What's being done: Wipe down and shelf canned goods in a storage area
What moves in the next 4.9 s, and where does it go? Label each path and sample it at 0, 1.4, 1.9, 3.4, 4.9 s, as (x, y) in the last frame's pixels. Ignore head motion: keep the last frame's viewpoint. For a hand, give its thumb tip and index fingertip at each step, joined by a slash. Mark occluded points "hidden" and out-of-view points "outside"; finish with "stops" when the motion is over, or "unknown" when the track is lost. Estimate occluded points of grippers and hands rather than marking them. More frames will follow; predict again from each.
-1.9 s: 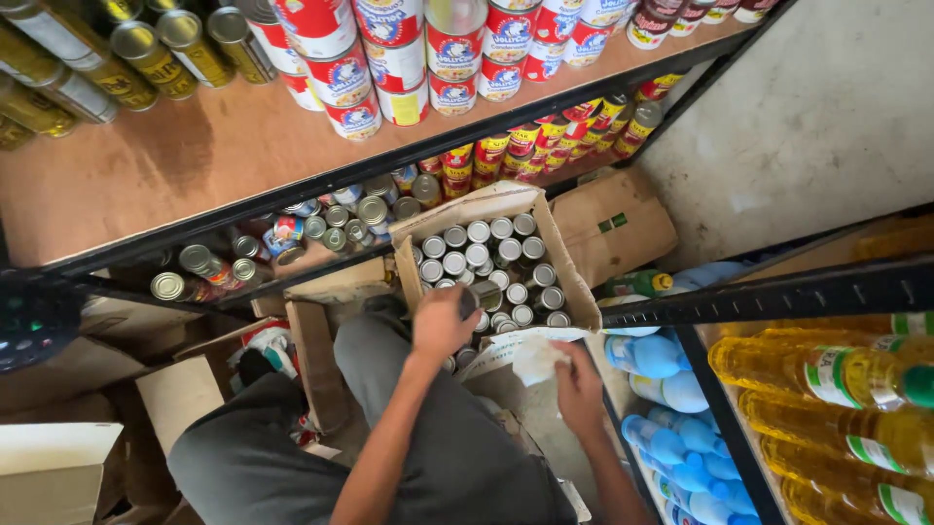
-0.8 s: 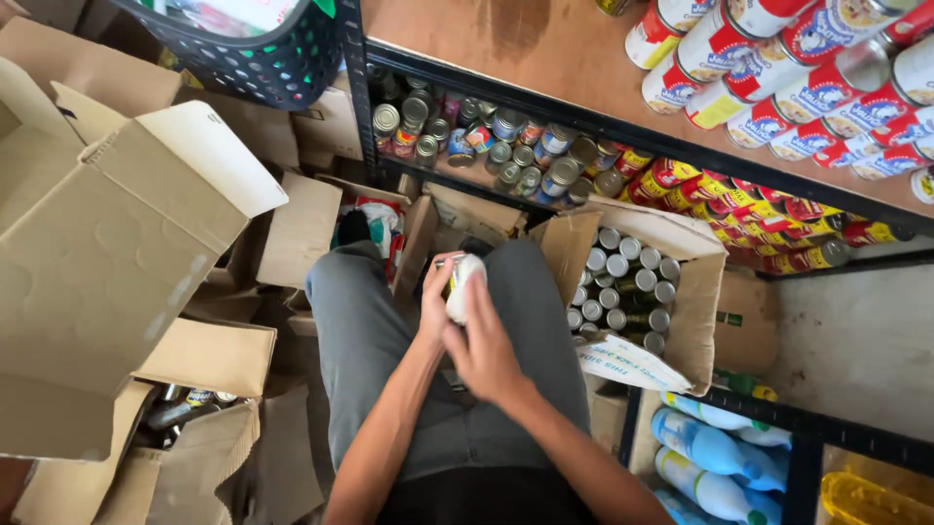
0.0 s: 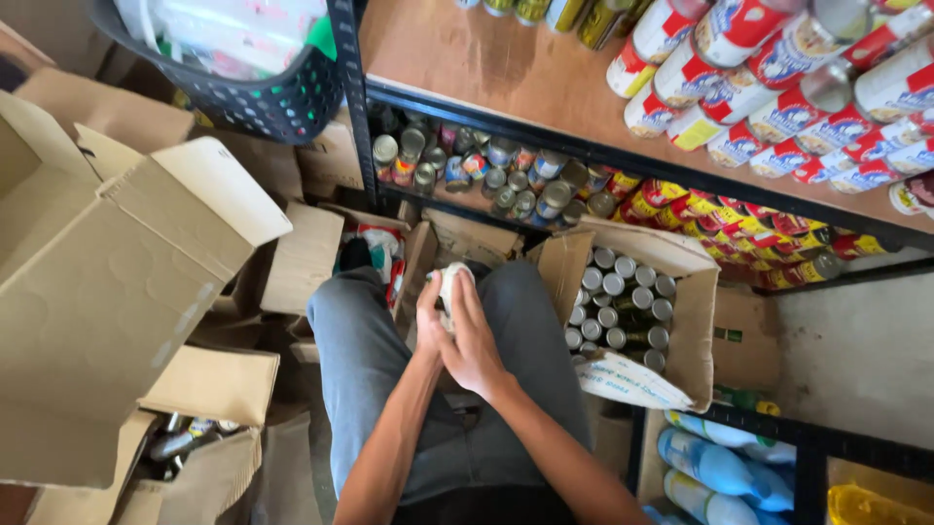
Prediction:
white wiping cloth: (454, 289) (447, 305) (449, 307) (444, 293) (451, 317)
left hand: (441, 271)/(449, 274) (416, 274)/(436, 275) (423, 264)/(433, 273) (426, 269)/(445, 276) (408, 269)/(435, 272)
right hand: (434, 323)/(455, 281) (434, 341)/(438, 303) (443, 334)/(444, 299) (443, 313)/(446, 276) (431, 348)/(448, 301)

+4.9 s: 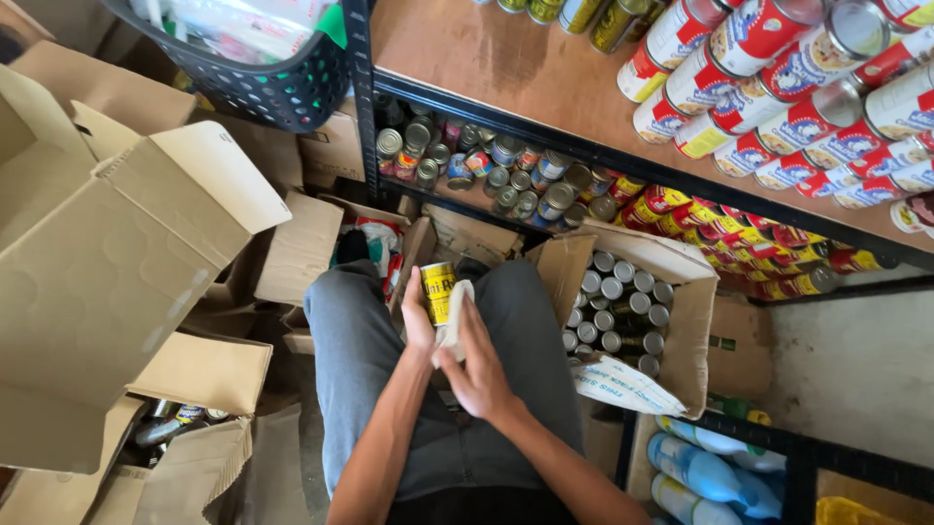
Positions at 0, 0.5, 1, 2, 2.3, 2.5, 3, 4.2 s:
white wiping cloth: (457, 318) (447, 306) (442, 288) (440, 317) (449, 289) (445, 311) (454, 288) (459, 286)
left hand: (413, 269)/(439, 272) (424, 273)/(449, 278) (425, 269)/(451, 277) (424, 276)/(449, 279) (435, 291)/(444, 277) (445, 294)/(439, 273) (454, 296)/(417, 281) (419, 284)/(437, 271)
right hand: (435, 348)/(454, 302) (433, 340)/(454, 288) (427, 320)/(444, 265) (424, 361)/(437, 301) (434, 324)/(441, 273) (432, 352)/(437, 304) (452, 313)/(446, 273) (478, 309)/(477, 269)

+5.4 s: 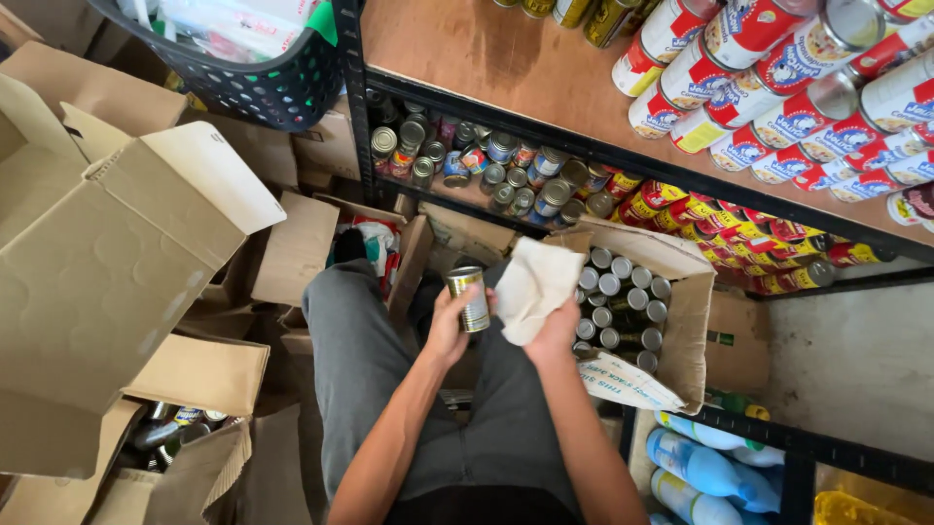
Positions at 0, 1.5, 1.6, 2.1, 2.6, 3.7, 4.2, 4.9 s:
white wiping cloth: (534, 287) (486, 305) (497, 332) (491, 311) (473, 269) (494, 266) (495, 230) (523, 237)
small yellow-label can: (468, 299) (467, 308) (465, 308) (463, 312) (465, 304) (443, 264) (458, 209) (482, 218)
left hand: (480, 288)/(479, 283) (492, 313)/(473, 290) (494, 314)/(476, 289) (489, 309)/(471, 293) (488, 311)/(470, 289) (433, 250)/(454, 257) (469, 219)/(482, 222) (498, 232)/(500, 235)
right hand: (568, 277)/(539, 263) (493, 317)/(500, 327) (496, 327)/(512, 340) (498, 320)/(512, 334) (485, 304)/(477, 300) (510, 274)/(511, 265) (511, 238)/(515, 226) (537, 254)/(544, 246)

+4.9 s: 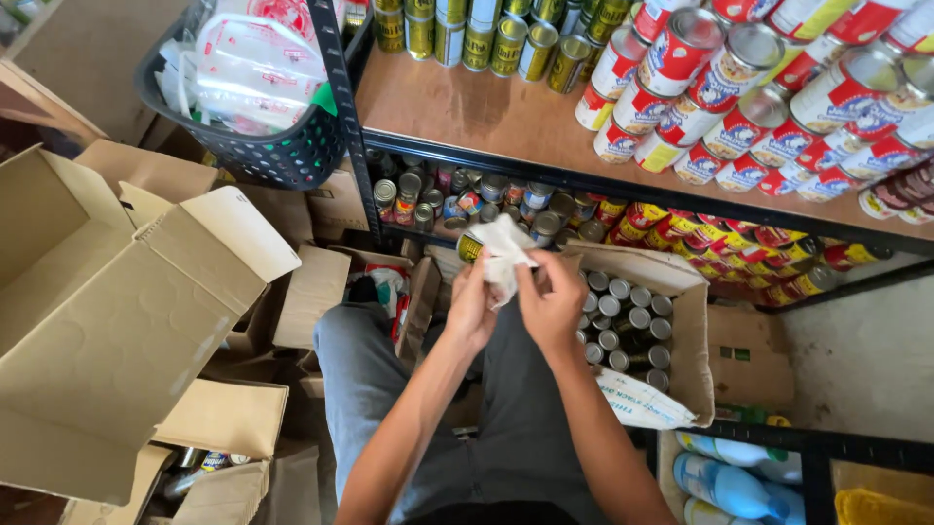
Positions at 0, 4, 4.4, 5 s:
white wiping cloth: (502, 254) hidden (485, 328) (491, 335)
small yellow-label can: (473, 246) (524, 7) (511, 14) (511, 14)
small yellow-label can: hidden (544, 102) (544, 102) (528, 116)
left hand: (487, 257)/(491, 261) (530, 32)/outside (559, 75)/(540, 55) (518, 142)/(513, 109)

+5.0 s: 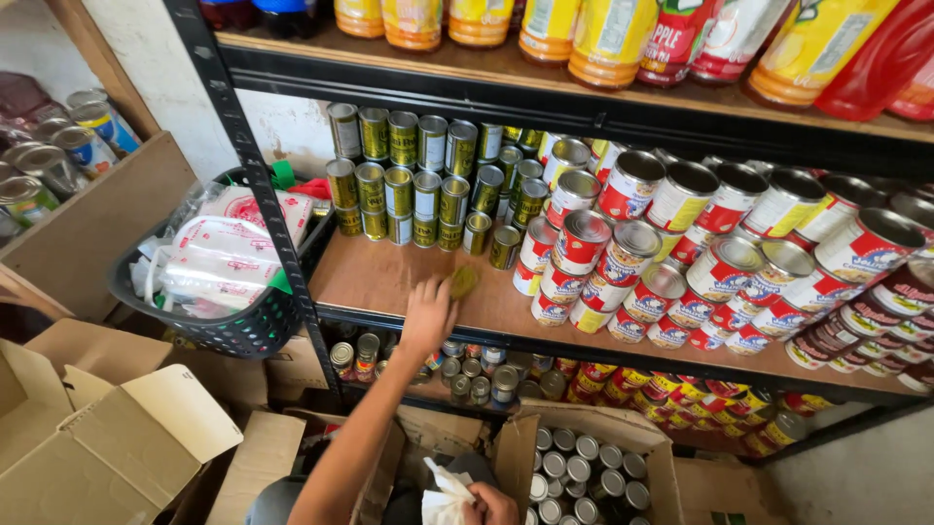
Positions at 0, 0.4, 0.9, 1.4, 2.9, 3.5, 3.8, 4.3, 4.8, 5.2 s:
white wiping cloth: (447, 496) (432, 447) (419, 465) (424, 473) (430, 467) (408, 451) (411, 450) stops
small yellow-label can: (461, 281) (380, 494) (412, 507) (420, 505) (431, 499) (434, 469) (501, 260) (488, 157) stops
left hand: (455, 302)/(448, 276) (363, 438)/(396, 439) (402, 461)/(418, 471) (415, 466)/(430, 473) (418, 463)/(428, 464) (411, 454)/(428, 448) (400, 449)/(425, 453) (401, 441)/(425, 439) stops
right hand: (466, 506)/(466, 497) (448, 459)/(450, 451) (467, 260)/(492, 244) (484, 221)/(491, 187) (460, 334)/(460, 313) (421, 488)/(438, 452) (491, 272)/(508, 244) (476, 161)/(498, 145) (472, 166)/(492, 150) (478, 172)/(492, 159)

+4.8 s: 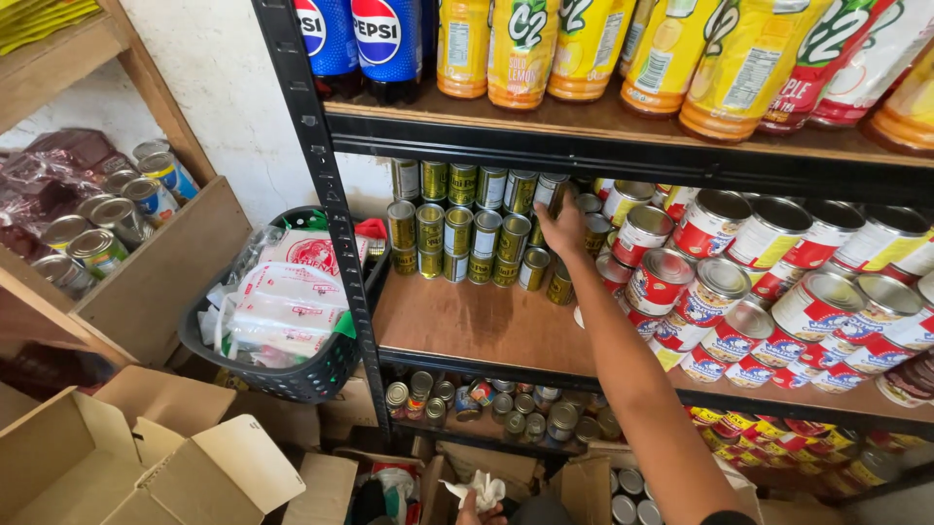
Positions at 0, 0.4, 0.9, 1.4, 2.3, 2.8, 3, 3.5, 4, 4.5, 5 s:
white wiping cloth: (477, 491) (477, 491) (476, 491) (483, 499) (484, 500) (484, 499) (486, 503) (474, 469) (466, 467) stops
small yellow-label can: (549, 194) (550, 194) (549, 196) (569, 202) (597, 202) hidden hidden hidden hidden hidden hidden
small yellow-label can: (520, 191) (520, 191) (520, 191) (520, 191) (520, 191) (520, 191) (520, 191) (559, 283) (530, 373) (468, 489) (461, 490)
left hand: (467, 487)/(488, 487) (465, 487)/(484, 487) (463, 486)/(483, 486) (471, 494)/(490, 493) (473, 494)/(497, 494) (473, 497)/(495, 498) (475, 493)/(498, 493) (465, 473)/(493, 463) (461, 471)/(482, 462) (482, 472)/(492, 474) (488, 474)/(495, 475)
right hand: (538, 206)/(556, 189) (542, 211)/(555, 197) (535, 217)/(559, 195) (562, 190)/(581, 195) (598, 135)/(627, 141) (615, 118)/(649, 126) (617, 161)/(652, 167) (586, 273)/(576, 269) (535, 383)/(537, 361) (496, 397)/(498, 385) (461, 194)/(464, 170)

